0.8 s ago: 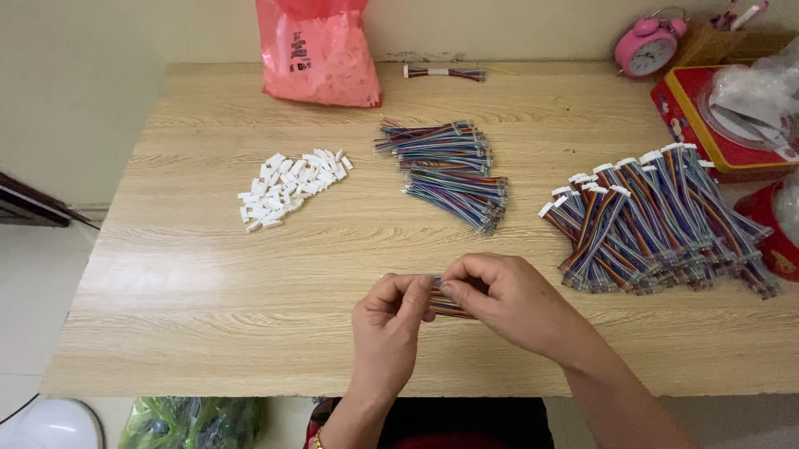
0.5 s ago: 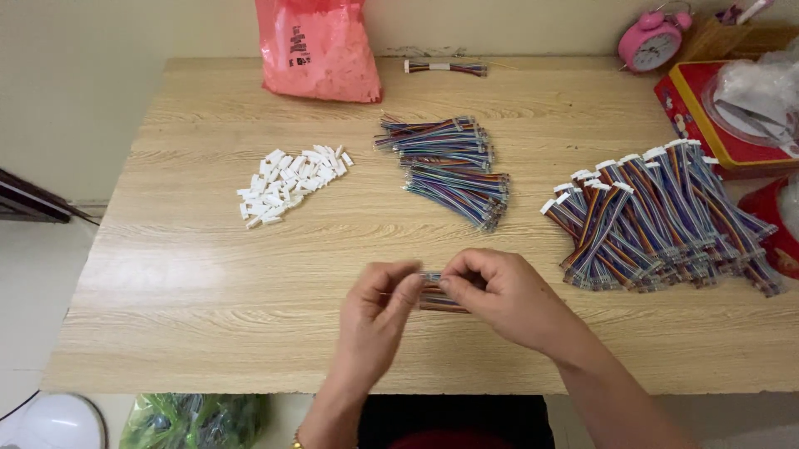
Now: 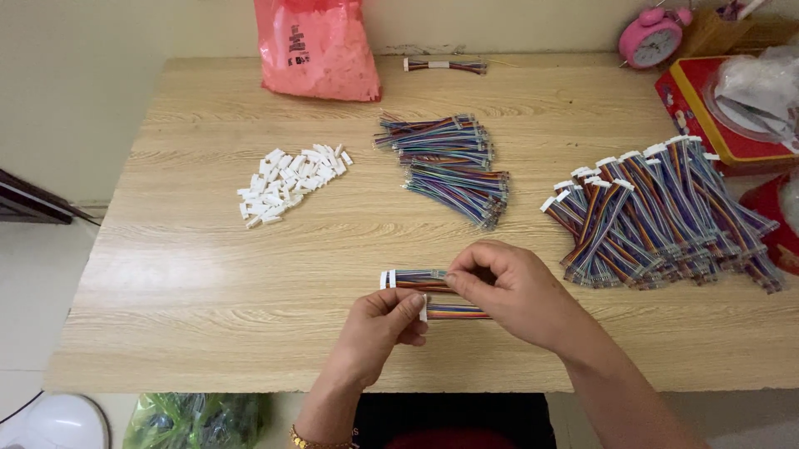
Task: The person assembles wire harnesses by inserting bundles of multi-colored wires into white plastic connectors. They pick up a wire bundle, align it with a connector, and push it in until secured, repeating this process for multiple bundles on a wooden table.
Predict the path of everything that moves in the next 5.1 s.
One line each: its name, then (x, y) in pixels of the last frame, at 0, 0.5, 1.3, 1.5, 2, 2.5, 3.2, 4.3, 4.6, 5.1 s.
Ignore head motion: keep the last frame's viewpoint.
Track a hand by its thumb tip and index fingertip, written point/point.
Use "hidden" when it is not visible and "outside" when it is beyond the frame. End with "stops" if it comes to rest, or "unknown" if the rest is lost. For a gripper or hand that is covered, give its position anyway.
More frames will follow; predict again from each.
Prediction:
white connector with multi-colored wires: (452, 311) (433, 300) (436, 301) (436, 300) (436, 301) (443, 305) (419, 295) (438, 289) (626, 198) hidden
multi-colored wire bundle: (444, 274) (435, 291) (439, 293) (442, 292) (441, 292) (445, 296) (419, 288) hidden hidden hidden
wire harness with white connector: (418, 284) (418, 284) (418, 284) (418, 284) (418, 284) (418, 284) hidden (439, 278) (627, 191) hidden
wire harness with white connector: (424, 276) (424, 276) (424, 276) (424, 276) (424, 276) (424, 276) (424, 276) (454, 271) (644, 185) hidden
left hand: (416, 297)/(425, 305) (408, 286)/(424, 292) (414, 291)/(428, 295) (417, 290)/(432, 291) (420, 288)/(436, 293) (428, 298)/(438, 298) (403, 289)/(412, 292) (377, 289)/(375, 271) (359, 306)/(356, 290) unknown
right hand: (451, 278)/(457, 284) (443, 296)/(454, 301) (447, 294)/(460, 300) (446, 297)/(459, 296) (446, 297)/(457, 296) (448, 298)/(460, 298) (418, 290)/(431, 287) (468, 292)/(475, 282) (628, 214)/(647, 211) (697, 221)/(699, 184)

